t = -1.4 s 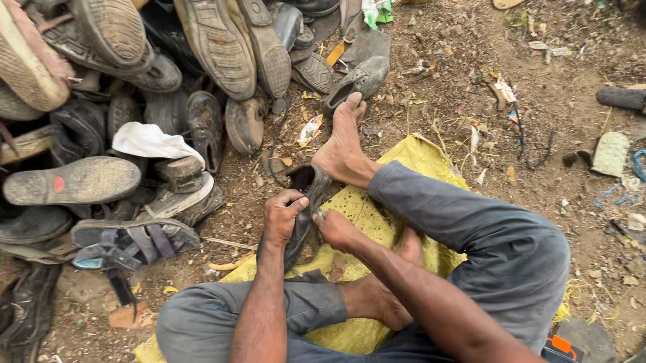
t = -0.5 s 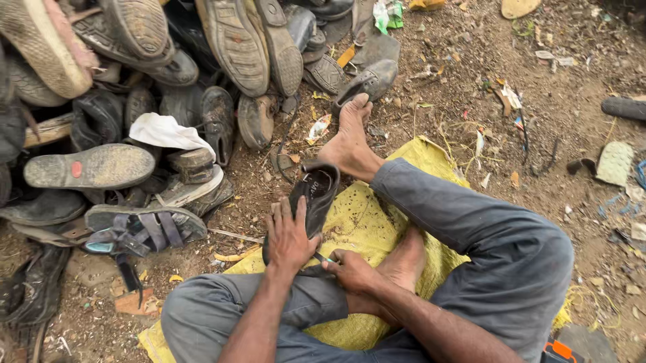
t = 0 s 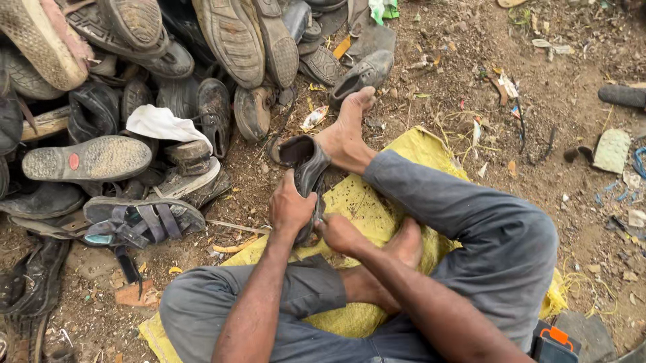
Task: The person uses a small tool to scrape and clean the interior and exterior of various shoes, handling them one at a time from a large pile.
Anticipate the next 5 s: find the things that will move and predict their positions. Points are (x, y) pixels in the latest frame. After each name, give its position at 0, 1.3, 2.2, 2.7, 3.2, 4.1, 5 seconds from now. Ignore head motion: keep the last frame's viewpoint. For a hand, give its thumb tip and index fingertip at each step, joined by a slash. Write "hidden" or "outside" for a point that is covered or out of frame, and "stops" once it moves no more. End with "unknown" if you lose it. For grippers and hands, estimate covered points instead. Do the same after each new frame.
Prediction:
knife with teal handle: (320, 218) (296, 286) (460, 95) (381, 134) (314, 168) (310, 217) (431, 224)
black shoe (sole part): (306, 187) (312, 199) (309, 201) (307, 206) (309, 205) (310, 200) (317, 206)
black shoe upper with white trim: hidden (275, 190) (259, 174) (257, 190) (263, 184) (259, 199) (171, 266)
left hand: (313, 193)/(288, 169) (278, 183)/(280, 190) (277, 186)/(251, 153) (296, 175)/(274, 173) (296, 170)/(287, 176) (265, 175)/(260, 184) (120, 262)/(134, 276)
right hand: (318, 223)/(322, 228) (295, 294)/(303, 305) (357, 147)/(360, 142) (349, 143)/(349, 132) (322, 174)/(321, 162) (318, 225)/(310, 211) (458, 228)/(447, 225)

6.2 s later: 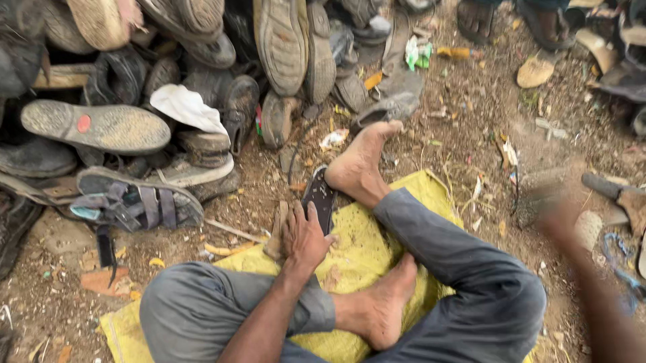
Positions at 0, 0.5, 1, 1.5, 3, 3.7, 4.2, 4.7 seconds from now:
knife with teal handle: hidden (353, 244) (355, 242) (363, 223) (408, 209) (358, 233) (363, 227) (372, 221)
grey and blue strapped sandal: (139, 202) (139, 202) (139, 202) (139, 202) (139, 202) (187, 209) (204, 200) (314, 221)
left hand: (335, 231)/(308, 201) (340, 237)/(309, 200) (334, 231)/(308, 205) (323, 218)/(319, 227) outside (196, 191)/(179, 187) (212, 184)/(183, 177) (318, 212)/(321, 189)
right hand: (383, 203)/(386, 195) (359, 252)/(358, 245) (361, 249)/(352, 244) (355, 234)/(357, 236) (394, 226)/(398, 226) (359, 243)/(359, 239) (362, 239)/(363, 235) (372, 229)/(367, 230)

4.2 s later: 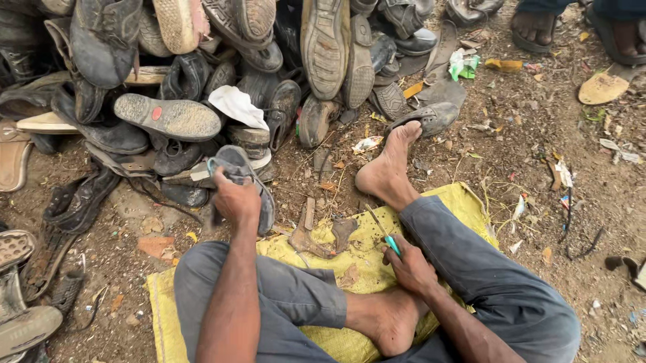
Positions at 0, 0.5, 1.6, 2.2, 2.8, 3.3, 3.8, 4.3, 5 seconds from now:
knife with teal handle: (388, 237) (398, 232) (369, 222) (373, 228) (369, 230) (370, 232) (367, 241) (368, 247) (362, 241)
grey and blue strapped sandal: (242, 190) (338, 224) (337, 219) (337, 219) (336, 217) (336, 220) stops
left hand: (252, 179)/(229, 170) (345, 216)/(350, 196) (354, 210)/(353, 207) (352, 209)/(354, 206) (349, 212)/(352, 208) (346, 213)/(352, 206) (344, 214)/(349, 206) (341, 205)/(341, 200) (348, 226)/(335, 217)
right hand: (385, 248)/(386, 245) (396, 239)/(392, 240) (372, 229)/(369, 216) (375, 238)/(372, 224) (373, 242)/(369, 235) (377, 249)/(373, 238) (373, 258)/(368, 234) (376, 262)/(372, 248) (363, 245)/(362, 232)

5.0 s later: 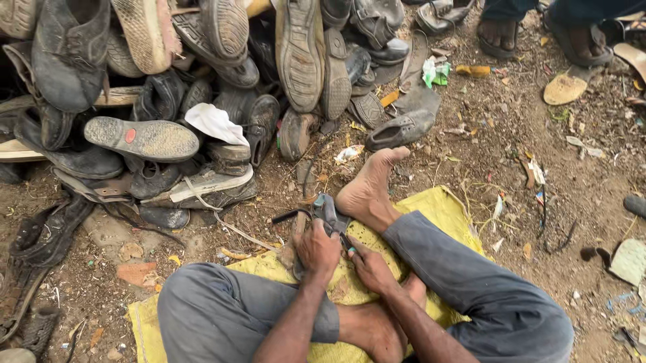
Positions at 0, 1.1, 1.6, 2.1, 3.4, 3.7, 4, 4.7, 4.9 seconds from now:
knife with teal handle: (349, 248) (346, 248) (349, 272) (340, 270) (348, 229) (347, 228) (346, 226) (336, 214) (340, 228)
grey and blue strapped sandal: (321, 234) (323, 229) (315, 238) (310, 241) (312, 225) (312, 225) (321, 229) stops
left hand: (334, 235)/(321, 225) (326, 227)/(321, 223) (309, 217)/(303, 217) (309, 218)/(304, 217) (301, 204)/(285, 182) (355, 220)/(350, 214) (327, 208)/(313, 209) (323, 207)/(316, 210) (322, 205)/(316, 208)
right hand: (350, 252)/(349, 239) (348, 255)/(351, 254) (348, 278)/(349, 275) (340, 272)/(344, 273) (352, 235)/(348, 219) (345, 232)/(341, 221) (349, 232)/(348, 219) (336, 218)/(333, 208) (343, 228)/(339, 216)

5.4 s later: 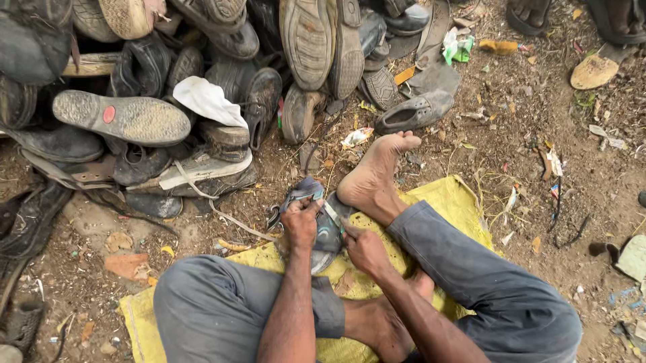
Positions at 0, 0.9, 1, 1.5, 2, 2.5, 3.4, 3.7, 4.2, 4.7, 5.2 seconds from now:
knife with teal handle: (338, 224) (325, 212) (329, 217) (347, 239) (346, 244) (333, 229) (317, 233) (335, 241) (344, 239) (307, 231) (319, 247)
purple and teal sandal straps: hidden hidden hidden hidden (290, 192) (285, 185) (277, 191) (268, 202) (245, 212) (251, 217) (250, 217)
left hand: (320, 202)/(316, 202) (313, 202)/(310, 199) (312, 201)/(309, 199) (315, 204)/(302, 187) (309, 226)/(308, 216) (314, 216)/(311, 207) (303, 214)/(300, 211) (270, 199)/(258, 190) (288, 217)/(282, 220) (285, 224)/(294, 229) (283, 224)/(294, 229)
right hand: (345, 232)/(339, 219) (332, 232)/(326, 212) (333, 237)/(327, 215) (345, 245)/(342, 233) (347, 250)/(347, 232) (335, 233)/(331, 217) (329, 243)/(323, 223) (338, 251)/(333, 231) (351, 245)/(349, 227) (322, 256)/(315, 230) (329, 269)/(322, 241)

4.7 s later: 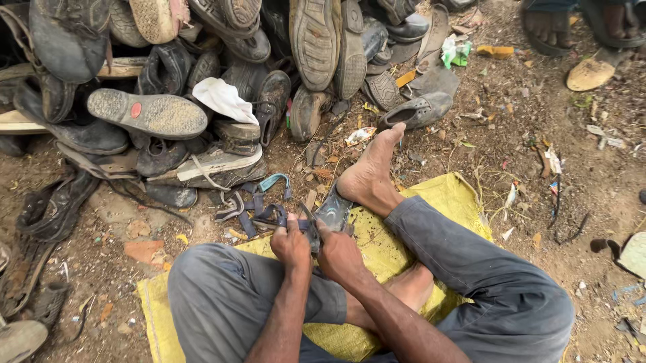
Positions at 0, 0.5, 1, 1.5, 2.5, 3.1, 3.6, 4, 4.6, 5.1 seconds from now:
knife with teal handle: (313, 220) (324, 235) (309, 265) (337, 227) (311, 208) (323, 233) (316, 225) (318, 236) (310, 242) (365, 230)
grey and blue strapped sandal: (329, 217) (330, 219) (327, 218) (328, 220) (328, 209) (325, 212) (327, 206) (326, 210) (323, 214) (315, 214)
left hand: (292, 214)/(301, 219) (290, 214)/(300, 219) (218, 203)/(234, 206) (312, 215)/(307, 212) (304, 213)/(304, 212) (300, 213)/(299, 208) (317, 213)/(317, 211) (301, 206)/(302, 204) (279, 203)/(282, 203) (305, 221)/(292, 231)
right hand: (327, 243)/(320, 219) (333, 256)/(327, 230) (319, 279)/(309, 260) (343, 232)/(342, 217) (319, 230)/(316, 208) (331, 254)/(322, 230) (323, 240)/(320, 221) (323, 247)/(321, 227) (315, 252)/(312, 243) (362, 246)/(364, 230)

